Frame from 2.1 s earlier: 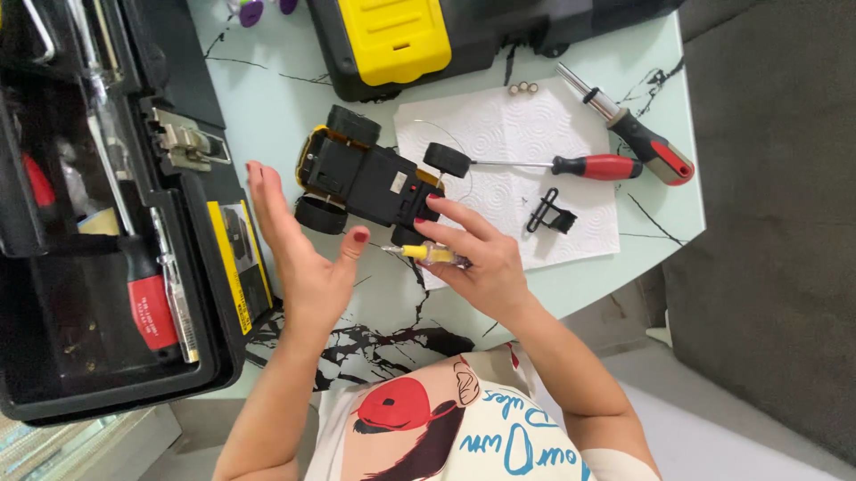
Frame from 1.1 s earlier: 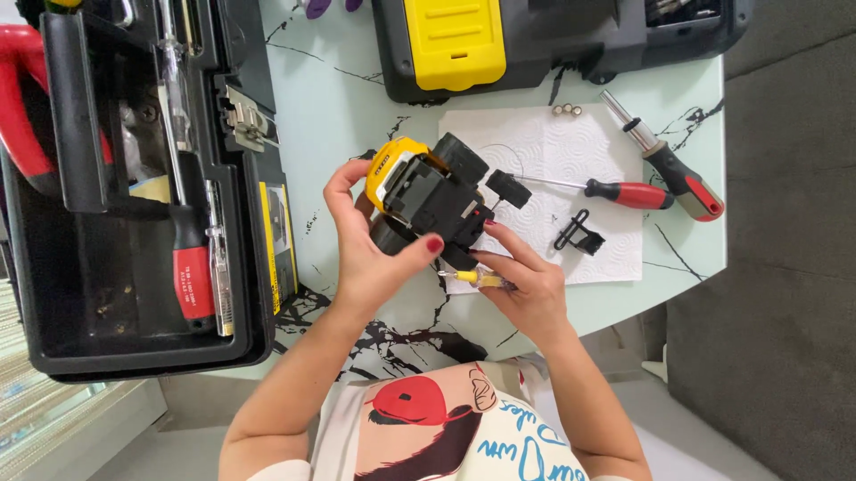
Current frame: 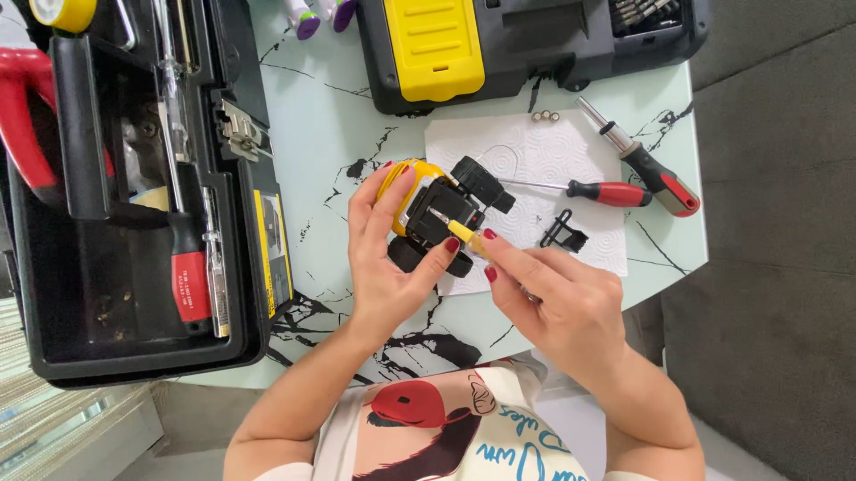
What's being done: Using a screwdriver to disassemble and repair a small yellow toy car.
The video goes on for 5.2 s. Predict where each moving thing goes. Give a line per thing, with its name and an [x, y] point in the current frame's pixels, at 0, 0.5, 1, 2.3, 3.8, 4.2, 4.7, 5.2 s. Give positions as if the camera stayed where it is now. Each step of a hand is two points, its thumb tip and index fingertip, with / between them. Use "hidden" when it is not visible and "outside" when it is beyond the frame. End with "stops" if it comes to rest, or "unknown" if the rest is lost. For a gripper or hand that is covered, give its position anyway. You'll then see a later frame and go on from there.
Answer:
yellow and black toy car: [436, 212] [436, 211] [440, 217] [442, 218] [441, 216] [453, 221] stops
small yellow and clear screwdriver: [471, 239] [466, 237] [500, 248] [485, 243] [484, 243] [470, 261] [513, 263] [510, 258]
left hand: [450, 243]/[408, 176] [449, 241]/[409, 176] [457, 249]/[423, 183] [454, 248]/[420, 183] [450, 244]/[416, 176] [459, 259]/[424, 185] [455, 253]/[412, 182] [460, 256]/[416, 187]
right hand: [496, 271]/[489, 239] [496, 271]/[482, 242] [511, 258]/[503, 233] [501, 264]/[505, 234] [514, 260]/[507, 232] [501, 271]/[499, 263] [517, 275]/[527, 249] [515, 271]/[526, 244]

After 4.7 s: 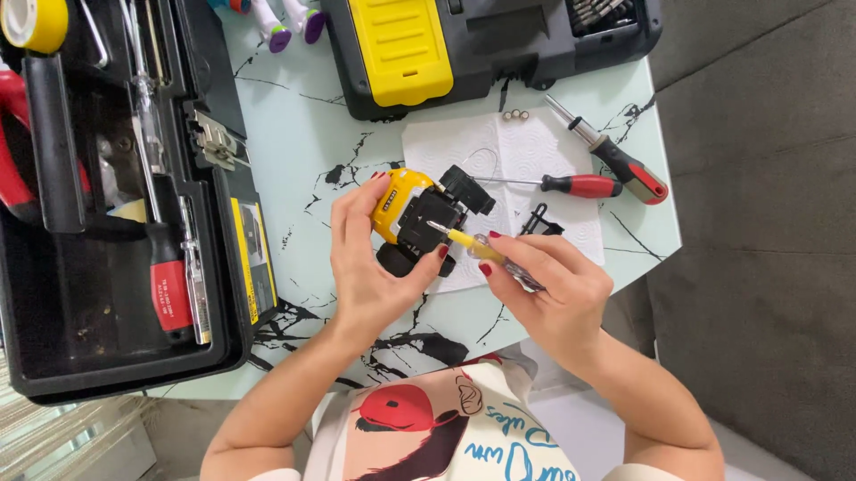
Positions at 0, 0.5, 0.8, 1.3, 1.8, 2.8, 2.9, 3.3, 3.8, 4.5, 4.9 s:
small yellow and clear screwdriver: [487, 253] [483, 249] [476, 245] [472, 236] [462, 241] [463, 234] [473, 235] [474, 243] [468, 239] stops
right hand: [491, 265]/[499, 238] [490, 261]/[497, 233] [488, 262]/[490, 233] [498, 248]/[494, 240] [483, 252]/[481, 248] [492, 245]/[475, 239] [469, 246]/[490, 210] [485, 256]/[487, 235] [492, 248]/[489, 238] [494, 244]/[489, 235] [487, 249]/[487, 250]

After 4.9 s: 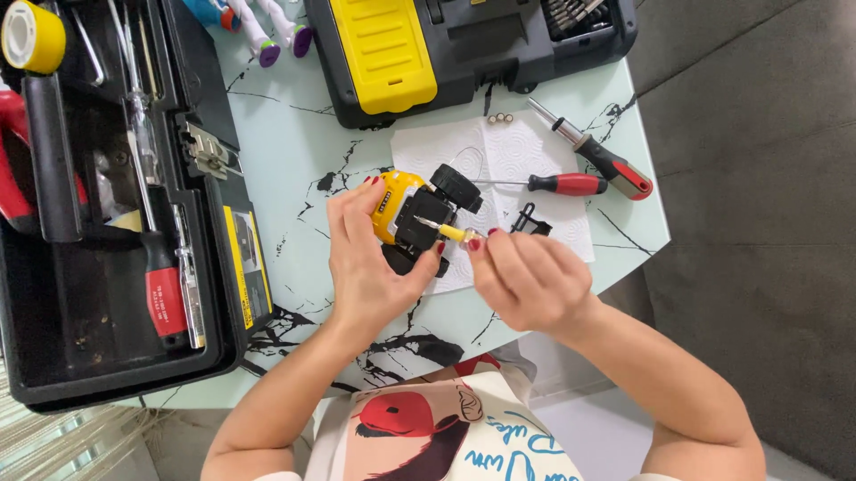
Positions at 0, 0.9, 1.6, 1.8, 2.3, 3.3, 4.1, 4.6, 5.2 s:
small yellow and clear screwdriver: [460, 235] [455, 236] [460, 237] [462, 233] [461, 230] [559, 232] [601, 206] [591, 209] [505, 255]
left hand: [429, 247]/[376, 185] [429, 245]/[374, 185] [430, 249]/[377, 186] [432, 247]/[380, 185] [435, 246]/[379, 186] [422, 241]/[362, 183] [409, 239]/[347, 183] [388, 233]/[341, 180] [382, 228]/[356, 185]
right hand: [479, 245]/[480, 245] [473, 250]/[459, 247] [479, 249]/[483, 225] [471, 245]/[483, 217] [498, 221]/[480, 221] [558, 245]/[572, 223] [589, 200]/[582, 193] [578, 206]/[572, 195] [486, 261]/[495, 242]

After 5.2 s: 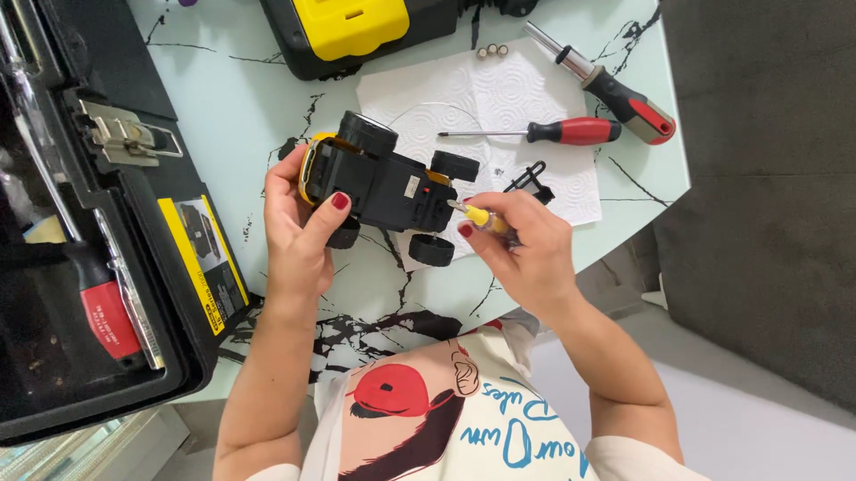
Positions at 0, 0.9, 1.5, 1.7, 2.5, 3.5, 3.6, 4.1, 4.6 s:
yellow and black toy car: [379, 187] [384, 196] [383, 193] [405, 197] [362, 177] [358, 171] [363, 174] [375, 206] [415, 229]
small yellow and clear screwdriver: [486, 219] [479, 254] [493, 228] [466, 235] [425, 268] [416, 269] [436, 274] [486, 173] [460, 124]
left hand: [342, 199]/[309, 148] [364, 222]/[314, 167] [365, 216]/[316, 165] [386, 218]/[336, 164] [349, 193]/[308, 135] [347, 184]/[307, 136] [340, 187]/[300, 136] [345, 270]/[298, 201] [412, 280]/[391, 201]
right hand: [465, 227]/[474, 205] [449, 272]/[438, 229] [464, 242]/[438, 220] [433, 260]/[411, 239] [413, 198]/[447, 209] [407, 204]/[405, 199] [422, 201]/[422, 202] [447, 222]/[460, 150] [457, 200]/[421, 152]

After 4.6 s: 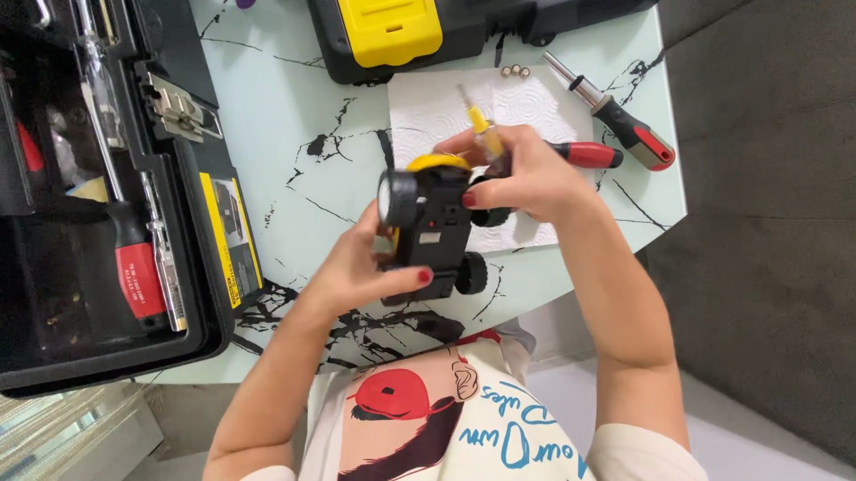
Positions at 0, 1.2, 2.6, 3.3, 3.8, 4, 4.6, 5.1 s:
yellow and black toy car: [431, 227] [427, 217] [418, 210] [413, 203] stops
small yellow and clear screwdriver: [484, 131] [462, 246] [486, 267] [454, 324] [511, 275] [488, 244] [450, 235] [422, 255]
black battery cover: [439, 247] hidden [422, 252] [419, 255] [439, 236] [413, 223] [393, 226] [389, 218]
left hand: [424, 276]/[408, 200] [425, 251]/[405, 185] [396, 220]/[396, 177] [385, 211]/[395, 172] [382, 215]/[392, 171] [381, 216]/[393, 170] [388, 221]/[394, 175] [388, 220]/[391, 172]
right hand: [475, 200]/[444, 154] [440, 228]/[455, 214] [444, 254]/[466, 247] [446, 284]/[440, 273] [465, 247]/[478, 242] [458, 218]/[456, 210] [441, 220]/[425, 204] [420, 234]/[417, 206]

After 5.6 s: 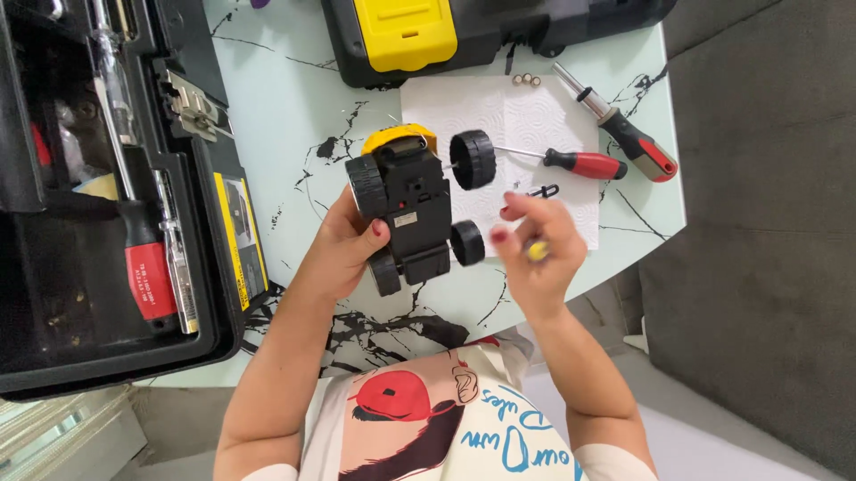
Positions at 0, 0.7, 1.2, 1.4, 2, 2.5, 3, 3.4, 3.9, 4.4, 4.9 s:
yellow and black toy car: [411, 207] [431, 213] [426, 210] [407, 194] [411, 178] [404, 179] [414, 210] [409, 223] [401, 202] [418, 188] [377, 183]
small yellow and clear screwdriver: [536, 250] [488, 234] [487, 224] [495, 260] [504, 244] [500, 236] [502, 254] [477, 264] [535, 276] [535, 243] [482, 259]
left hand: [382, 225]/[387, 177] [400, 230]/[398, 167] [393, 219]/[388, 165] [351, 190]/[379, 154] [356, 185]/[398, 177] [354, 189]/[375, 163] [406, 267]/[368, 165] [394, 266]/[384, 175] [398, 242]/[373, 201] [399, 249]/[259, 195] [336, 215]/[325, 154]
right hand: [500, 222]/[514, 200] [427, 239]/[453, 200] [434, 235]/[450, 192] [442, 283]/[466, 185] [441, 258]/[455, 209] [447, 254]/[456, 206] [449, 292]/[458, 175] [424, 287]/[442, 190] [484, 314]/[499, 208] [471, 253]/[513, 163] [438, 261]/[482, 196]

